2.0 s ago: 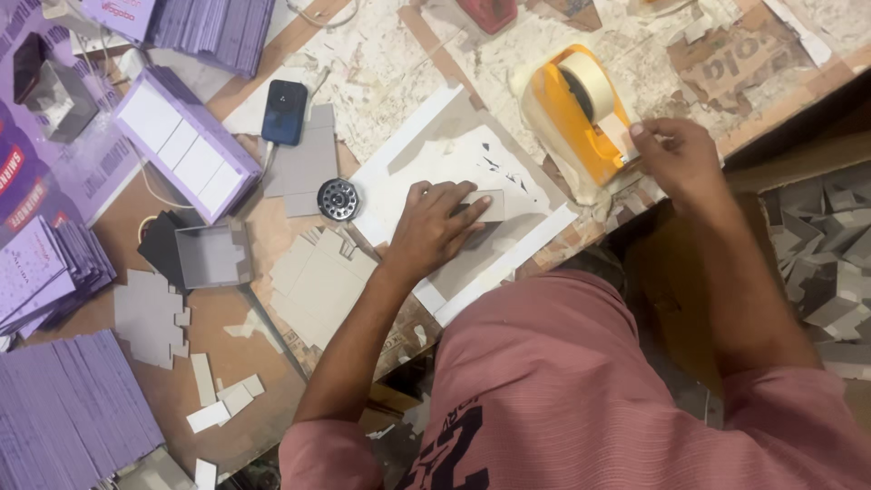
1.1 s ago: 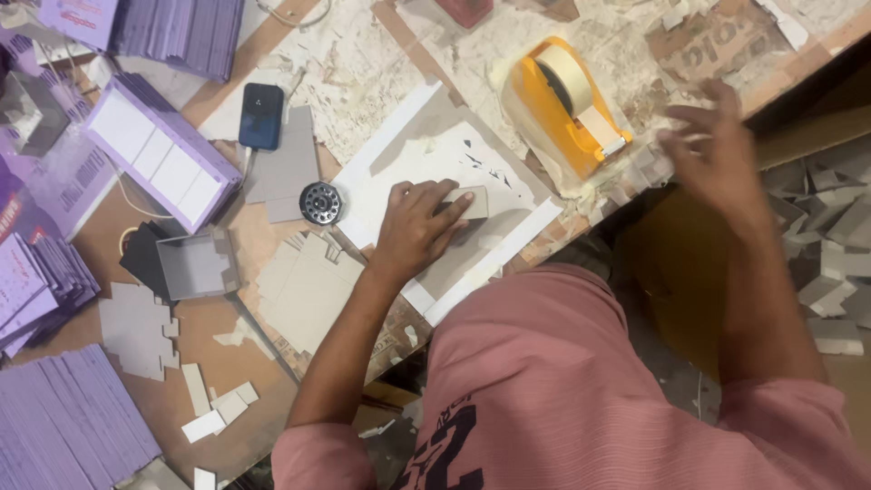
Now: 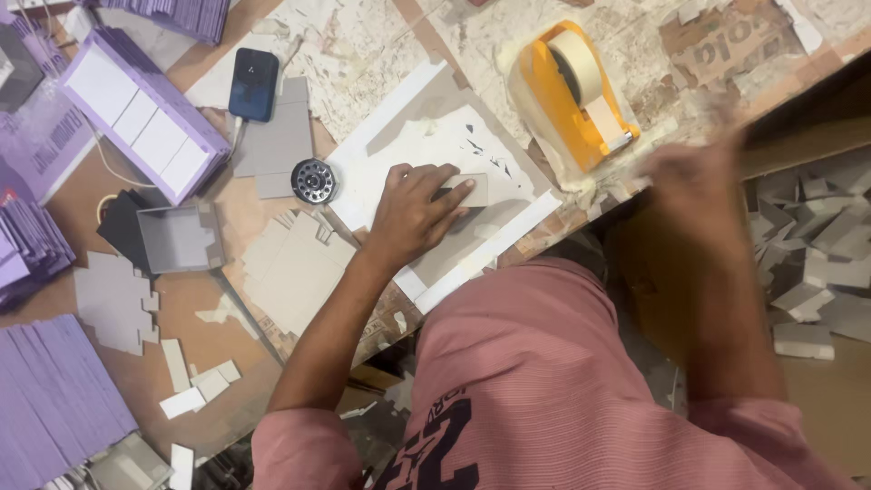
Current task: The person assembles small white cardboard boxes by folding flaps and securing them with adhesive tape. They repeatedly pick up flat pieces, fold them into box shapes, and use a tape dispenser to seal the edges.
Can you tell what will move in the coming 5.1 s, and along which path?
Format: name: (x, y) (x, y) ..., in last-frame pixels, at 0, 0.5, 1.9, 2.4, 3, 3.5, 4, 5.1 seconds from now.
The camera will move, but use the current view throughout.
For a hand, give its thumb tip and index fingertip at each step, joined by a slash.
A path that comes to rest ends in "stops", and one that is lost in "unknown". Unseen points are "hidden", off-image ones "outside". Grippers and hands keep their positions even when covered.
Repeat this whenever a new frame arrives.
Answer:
small grey cardboard box: (465, 192) (472, 196) (467, 208) (485, 217) (488, 217) (486, 219) (480, 213) hidden
strip of masking tape: (577, 154) (488, 187) hidden hidden hidden hidden hidden hidden
left hand: (464, 213)/(472, 185) (468, 218)/(473, 187) (456, 183)/(416, 183) (484, 241)/(492, 192) (489, 240)/(492, 193) (487, 239)/(490, 191) (487, 247)/(492, 177) (293, 274)/(241, 289)
right hand: (637, 168)/(671, 130) (490, 192)/(497, 122) (486, 242)/(492, 175) (494, 225)/(493, 167) (508, 217)/(512, 167) (502, 225)/(514, 173) (484, 219)/(498, 196) unknown

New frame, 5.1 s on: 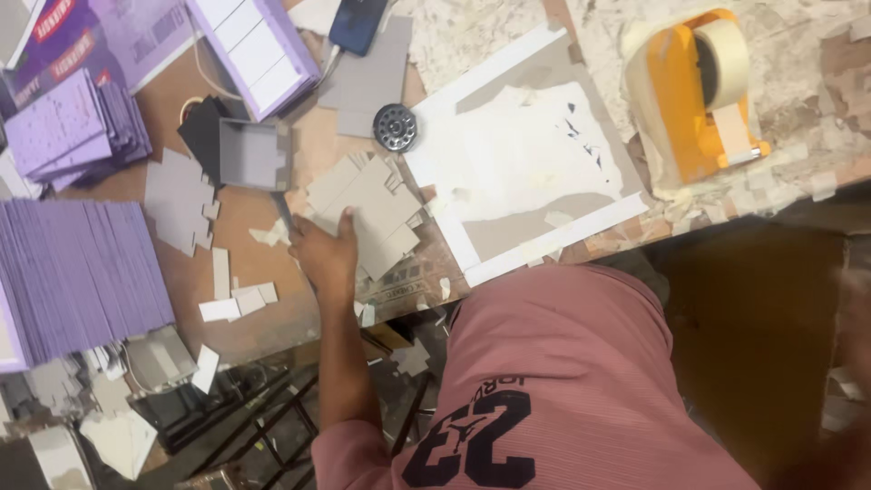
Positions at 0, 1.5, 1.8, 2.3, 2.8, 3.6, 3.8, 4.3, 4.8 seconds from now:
grey cardboard box blank with flaps: (367, 214) (495, 197) (521, 185) (545, 169) (545, 177) (544, 192) (545, 192) stops
left hand: (355, 213)/(303, 215) (471, 184)/(451, 155) (496, 162)/(492, 146) (546, 189)/(547, 139) (545, 196)/(551, 146) (550, 212)/(556, 167) stops

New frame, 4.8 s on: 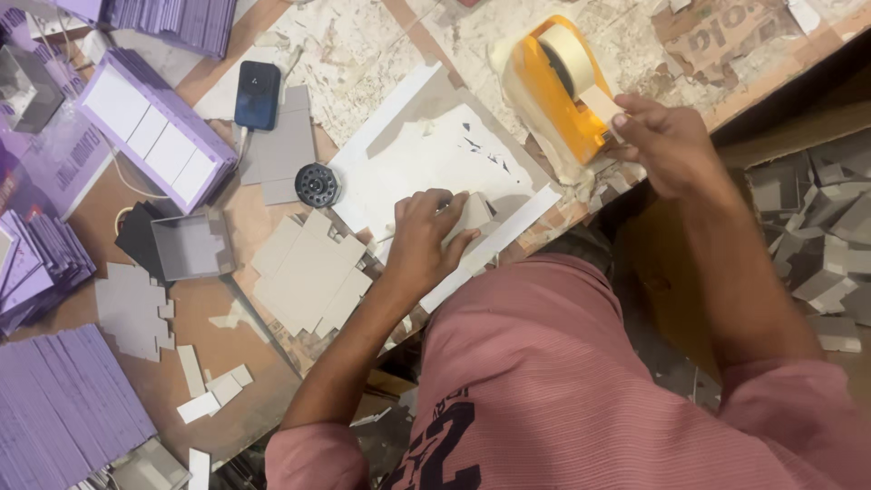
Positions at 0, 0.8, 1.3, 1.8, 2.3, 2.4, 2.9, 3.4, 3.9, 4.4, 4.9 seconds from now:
grey cardboard box blank with flaps: (471, 215) (473, 217) (475, 214) (476, 213) (472, 219) (472, 219) (479, 216) (444, 173) (495, 207) stops
strip of masking tape: (612, 118) (607, 120) (657, 128) (592, 153) (485, 210) (479, 210) hidden hidden hidden hidden hidden
left hand: (476, 235)/(464, 195) (476, 239)/(466, 198) (476, 238)/(468, 197) (478, 236)/(469, 197) (479, 240)/(471, 201) (478, 239)/(471, 201) (480, 236)/(468, 193) (468, 166)/(437, 166) (492, 229)/(504, 186) stops
right hand: (619, 120)/(614, 132) (607, 118)/(650, 59) (631, 149)/(675, 101) (576, 190)/(599, 123) (484, 209)/(487, 150) (482, 210)/(482, 168) (495, 200)/(499, 143) (487, 265)/(490, 210) (509, 211)/(525, 169) (502, 210)/(512, 161) (504, 205)/(509, 158)

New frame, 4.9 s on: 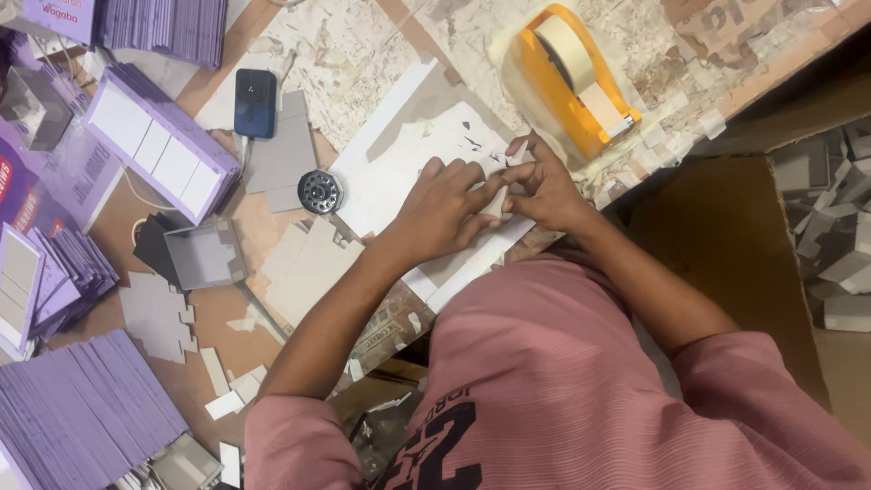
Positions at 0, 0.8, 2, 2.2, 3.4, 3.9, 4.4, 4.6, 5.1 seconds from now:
grey cardboard box blank with flaps: (495, 201) (499, 206) (459, 169) (452, 196) (471, 186) (460, 180) (462, 196) (457, 182) (457, 180)
left hand: (491, 227)/(502, 182) (498, 222)/(504, 182) (490, 243)/(499, 226) (495, 240)/(507, 229) (476, 207)/(482, 164) (443, 166)/(454, 156) (439, 165)/(448, 135) (416, 157)/(424, 136) (416, 178)/(410, 149)
right hand: (505, 202)/(508, 153) (513, 199)/(520, 134) (502, 192)/(497, 144) (489, 209)/(483, 152) (492, 203)/(492, 156) (480, 195)/(482, 145) (480, 181)/(477, 150) (505, 128)/(482, 128) (508, 189)/(501, 140)

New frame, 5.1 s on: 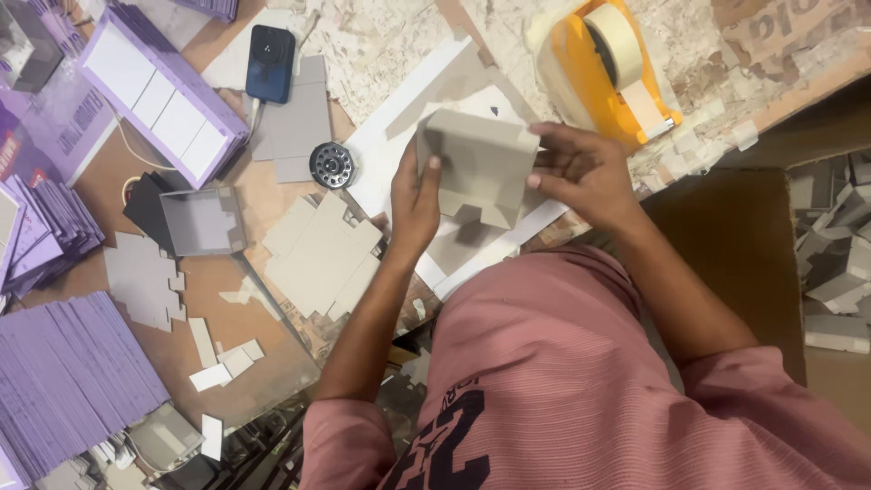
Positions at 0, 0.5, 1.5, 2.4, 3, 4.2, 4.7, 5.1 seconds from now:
grey cardboard box blank with flaps: (479, 166) (479, 168) (495, 186) (477, 189) (470, 178) stops
left hand: (435, 160)/(429, 128) (489, 187)/(499, 154) (462, 189)/(484, 168) (451, 202)/(465, 171) (433, 192)/(454, 156) (462, 194)/(450, 152) (469, 197)/(458, 159) (461, 200)/(463, 156)
right hand: (533, 180)/(531, 129) (519, 200)/(520, 150) (518, 161)/(511, 152) (558, 152)/(564, 136) (524, 162)/(521, 161) (485, 185)/(471, 145) (488, 197)/(478, 155) (489, 190)/(481, 157)

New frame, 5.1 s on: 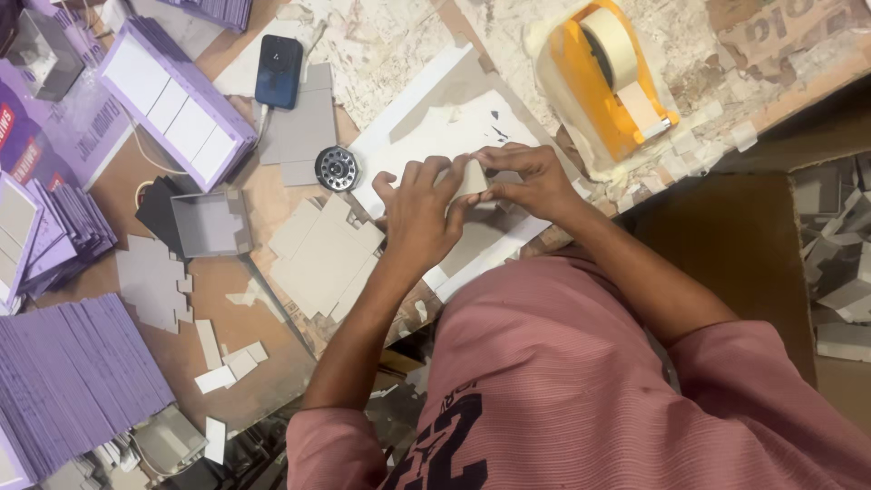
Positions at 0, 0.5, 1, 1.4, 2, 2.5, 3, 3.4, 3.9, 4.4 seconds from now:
strip of masking tape: hidden hidden hidden (634, 102) (641, 108) (647, 113) (612, 155) (577, 197) (488, 176) hidden
right hand: (489, 194)/(481, 162) (490, 195)/(480, 167) (498, 197)/(487, 164) (639, 107)/(651, 114) (703, 150)/(713, 157) (654, 114)/(703, 58) (738, 144)/(789, 99) (585, 190)/(653, 108) (484, 179)/(487, 98) (482, 179)/(476, 131)

